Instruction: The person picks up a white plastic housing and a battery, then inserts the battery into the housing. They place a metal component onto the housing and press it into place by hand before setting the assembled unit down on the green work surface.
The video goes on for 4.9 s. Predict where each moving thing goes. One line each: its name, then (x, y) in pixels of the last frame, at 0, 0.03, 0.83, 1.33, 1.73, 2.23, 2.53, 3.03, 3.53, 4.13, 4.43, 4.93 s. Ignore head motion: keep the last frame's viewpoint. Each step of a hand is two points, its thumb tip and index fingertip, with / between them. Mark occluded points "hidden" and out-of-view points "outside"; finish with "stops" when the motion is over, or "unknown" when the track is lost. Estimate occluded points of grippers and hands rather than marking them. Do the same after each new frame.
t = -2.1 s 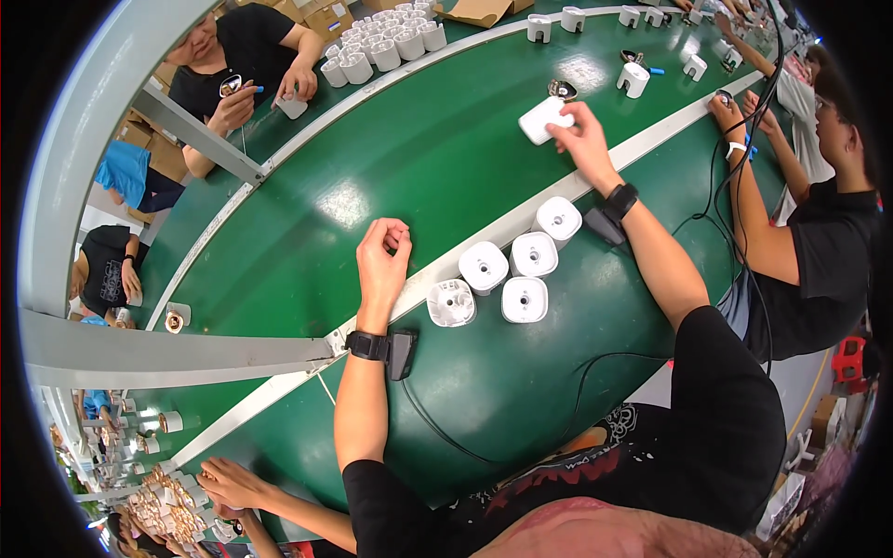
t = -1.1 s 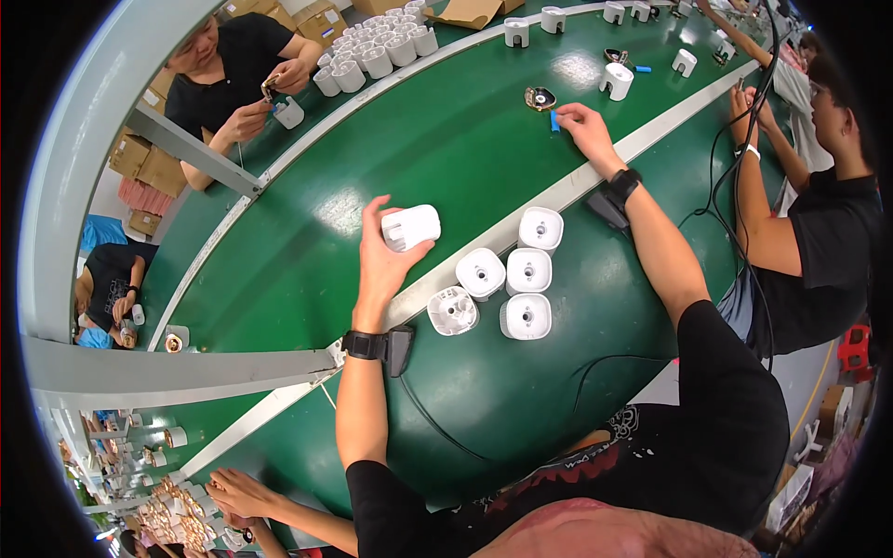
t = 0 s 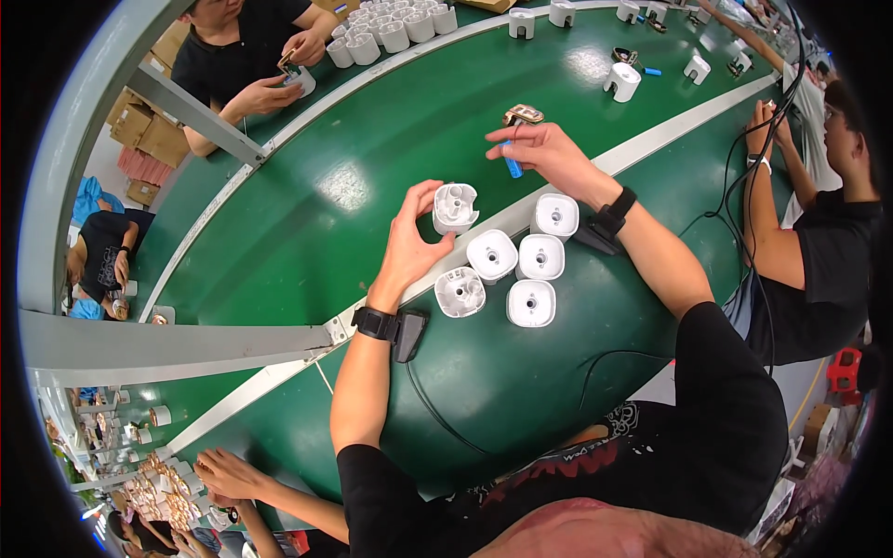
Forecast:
white plastic housing: (455, 208) (455, 208) (468, 210) (470, 210) (472, 211) (477, 213) (452, 201) (351, 202) (344, 209) (342, 216) stops
gold metal component with blue battery: (520, 126) (518, 125) (505, 149) (501, 159) (489, 174) (478, 178) (468, 170) (354, 171) (347, 178) (346, 185) stops
white plastic housing: (622, 82) (622, 82) (622, 82) (622, 82) (622, 82) (622, 82) (622, 82) (622, 82) (584, 101) (507, 166) (435, 177) (438, 193)
gold metal component with blue battery: (625, 56) (625, 56) (625, 56) (625, 56) (625, 56) (625, 56) (625, 56) (625, 56) (625, 56) (625, 56) (625, 56) (559, 79)
left hand: (453, 231)/(441, 186) (453, 231)/(442, 187) (470, 234)/(453, 187) (471, 235)/(457, 188) (472, 236)/(456, 188) (475, 239)/(460, 193) (456, 224)/(429, 182) (374, 206)/(319, 191) (365, 205)/(312, 196) (476, 222)/(451, 166) (429, 205)/(399, 162) (433, 218)/(413, 179)
right hand: (508, 141)/(492, 135) (505, 145)/(489, 137) (493, 176)/(479, 164) (491, 191)/(484, 177) (490, 197)/(482, 182) (486, 203)/(479, 190) (506, 178)/(496, 167) (605, 114)/(609, 92) (564, 110)/(564, 104) (494, 186)/(478, 169) (535, 125)/(527, 111) (582, 114)/(577, 95)

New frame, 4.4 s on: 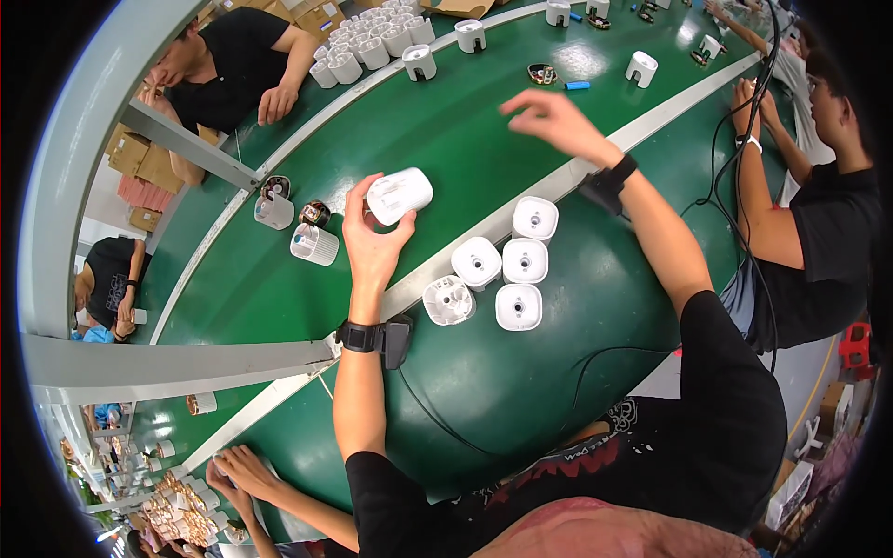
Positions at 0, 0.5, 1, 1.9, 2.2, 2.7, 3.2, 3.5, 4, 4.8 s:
white plastic housing: (399, 195) (406, 209) (414, 210) (423, 224) (424, 227) (427, 232) (430, 233) (430, 229) (436, 227) (327, 225)
gold metal component with blue battery: (544, 74) (531, 78) (529, 117) (453, 158) (453, 167) (458, 184) (427, 236) (428, 237) (423, 226) (303, 225)
white plastic housing: (642, 68) (642, 68) (642, 68) (642, 68) (642, 68) (642, 68) (642, 68) (642, 68) (642, 68) (576, 91)
left hand: (414, 217)/(381, 177) (421, 229)/(398, 192) (435, 229)/(414, 187) (463, 237)/(441, 187) (465, 237)/(440, 194) (467, 237)/(444, 196) (468, 236)/(442, 192) (467, 236)/(441, 191) (467, 237)/(440, 191) (346, 221)/(304, 216)
right hand: (514, 127)/(505, 113) (565, 110)/(559, 91) (554, 109)/(539, 116) (469, 174)/(464, 165) (463, 188)/(464, 172) (476, 192)/(467, 178) (492, 185)/(458, 189) (495, 182)/(460, 191) (498, 181)/(461, 188) (576, 99)/(584, 73)

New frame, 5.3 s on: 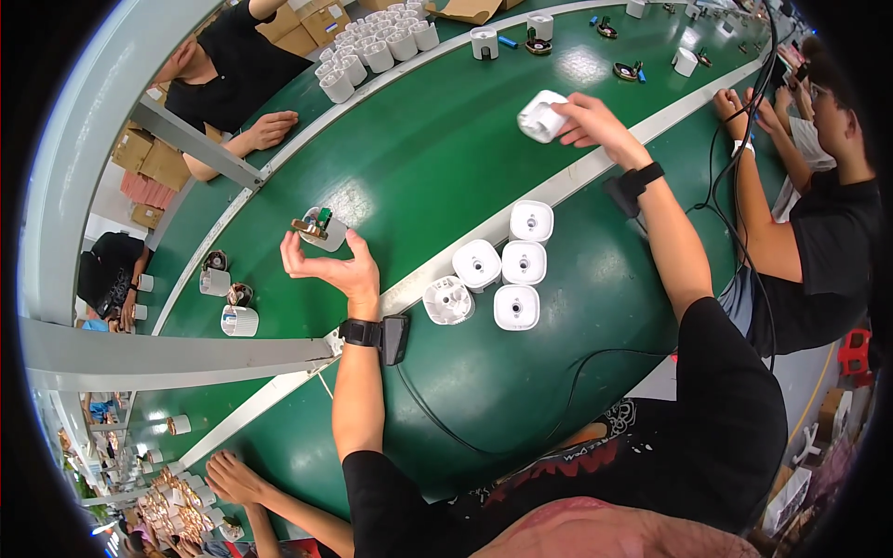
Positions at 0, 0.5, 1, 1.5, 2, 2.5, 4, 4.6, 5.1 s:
white plastic housing: (325, 230) (222, 309) stops
gold metal component with blue battery: (311, 226) (212, 307) stops
white plastic housing: (543, 116) (455, 182) (428, 199) (428, 204) (427, 207) (429, 203) (433, 211) (432, 210) (441, 215)
gold metal component with blue battery: (628, 71) (628, 71) (628, 71) (628, 71) (628, 71) (628, 71) (572, 96) (509, 123) (469, 160)
white plastic housing: (448, 300) (448, 300) (448, 300) (448, 300) (441, 314) (456, 342) (466, 357) stops
white plastic housing: (476, 264) (476, 264) (476, 264) (484, 287) (493, 315) (497, 311) (505, 320) stops
white plastic housing: (530, 222) (530, 222) (528, 238) (535, 262) (543, 293) (544, 298) stops
white plastic housing: (523, 262) (523, 262) (522, 282) (527, 308) (532, 341) (534, 344) (542, 351) stops
white plastic housing: (516, 307) (516, 307) (514, 328) (507, 348) (498, 373) (498, 377) (507, 381) stops
left hand: (345, 233)/(294, 234) (432, 226)/(404, 180) (437, 218)/(417, 183) (431, 215)/(417, 187) (437, 221)/(422, 191) (437, 220)/(422, 190) (449, 232)/(428, 193) (453, 230)/(427, 188) (461, 237)/(441, 193)
right hand: (554, 106)/(558, 114) (477, 164)/(463, 177) (471, 200)/(458, 208) unknown

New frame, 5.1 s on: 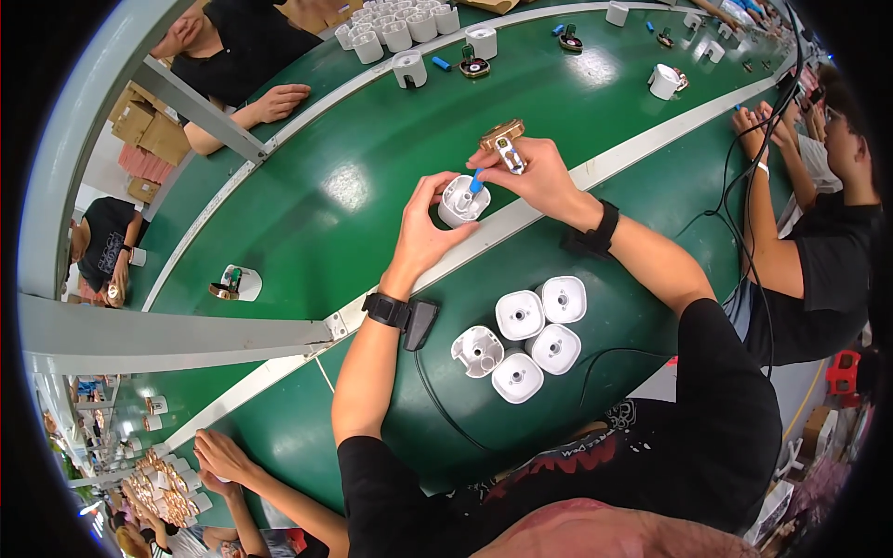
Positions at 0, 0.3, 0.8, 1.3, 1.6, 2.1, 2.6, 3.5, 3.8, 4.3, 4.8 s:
white plastic housing: (463, 202) (466, 202) (462, 201) (455, 201) (442, 197) (335, 195) (324, 205) (290, 231) stops
gold metal component with blue battery: (501, 148) (502, 151) (485, 171) (484, 173) (475, 173) (350, 172) (343, 184) (307, 211) stops
white plastic housing: (663, 81) (663, 81) (663, 81) (663, 81) (663, 81) (643, 90) (632, 95) (439, 192) (441, 192) (436, 193) (417, 208)
gold metal component with blue battery: (681, 80) (681, 80) (681, 80) (681, 80) (681, 80) (681, 80) (681, 80) (681, 80) (681, 80) (610, 86) (609, 104)
left hand: (476, 225)/(458, 178) (476, 226)/(459, 179) (475, 224)/(458, 177) (462, 224)/(452, 179) (454, 216)/(437, 176) (352, 196)/(310, 192) (340, 196)/(295, 197) (461, 212)/(424, 175) (460, 218)/(429, 176) stops
right hand: (481, 174)/(478, 162) (481, 184)/(480, 165) (475, 198)/(478, 180) (487, 205)/(504, 206) (489, 215)/(469, 198) (637, 102)/(640, 88) (631, 109)/(638, 101) (608, 104)/(609, 91) (614, 100)/(621, 79) (607, 105)/(607, 92) (642, 95)/(635, 92)

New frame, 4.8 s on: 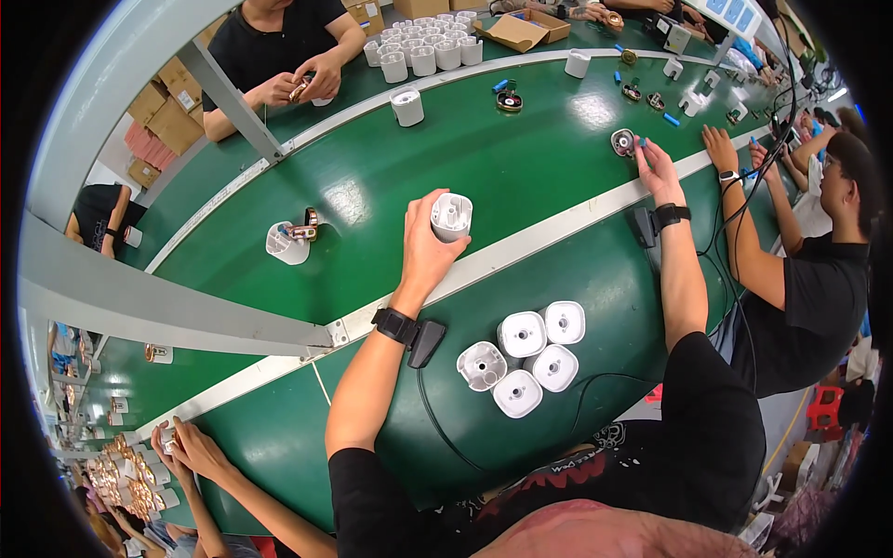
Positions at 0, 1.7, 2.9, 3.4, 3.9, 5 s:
white plastic housing: (451, 218) (491, 225) (491, 222) (494, 224) (499, 222) (314, 253)
gold metal component with blue battery: (625, 142) (544, 161) (520, 168) (535, 216) (532, 214) (333, 228)
gold metal component with blue battery: (659, 105) (659, 105) (659, 105) (659, 105) (659, 105) (604, 124)
left hand: (462, 238)/(446, 192) (490, 251)/(479, 201) (499, 254)/(469, 201) (495, 253)/(474, 203) (495, 258)/(476, 207) (439, 241)/(420, 193)
right hand: (645, 138)/(639, 134) (513, 195)/(515, 183) (503, 210)/(496, 200) (518, 206)/(493, 201) (516, 219)/(493, 210) (610, 150)/(612, 137)

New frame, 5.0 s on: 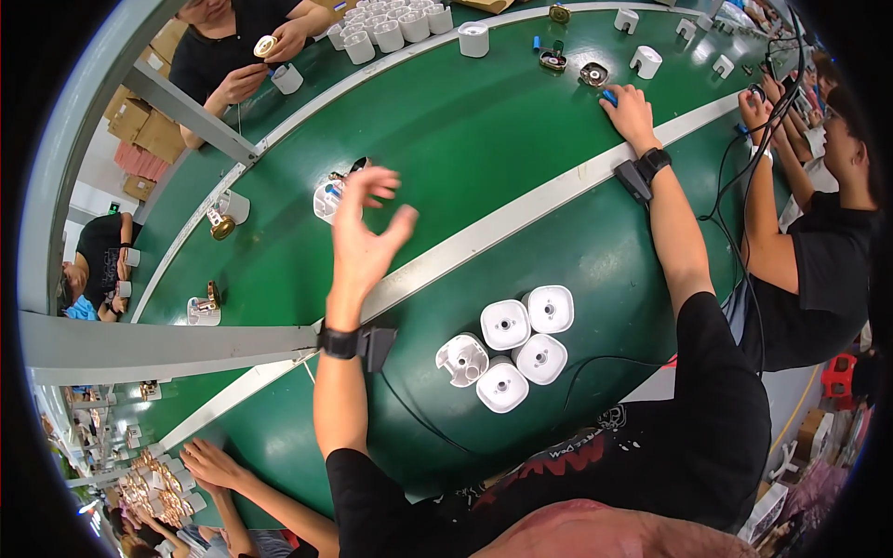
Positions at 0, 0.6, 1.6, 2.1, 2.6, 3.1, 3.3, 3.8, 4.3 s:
white plastic housing: (462, 360) (467, 353) (416, 212) (434, 203) (447, 209) (449, 211) (443, 210) (437, 214) (422, 207)
gold metal component with blue battery: (596, 78) (587, 97) (575, 93) (497, 161) (496, 175) (468, 200) (450, 236) (469, 232) (457, 215)
left hand: (414, 225)/(389, 177) (455, 363)/(487, 313) (431, 244)/(415, 200) (461, 219)/(428, 184) (475, 225)/(433, 183) (475, 223)/(434, 186) (471, 224)/(429, 188) (466, 215)/(426, 185) (441, 211)/(412, 183)
right hand: (608, 105)/(609, 90) (587, 94)/(580, 101) (567, 90)/(557, 92) (480, 175)/(477, 165) (479, 196)/(483, 184) (476, 216)/(466, 204) (485, 213)/(464, 205) (489, 218)/(468, 224) (495, 208)/(470, 207)

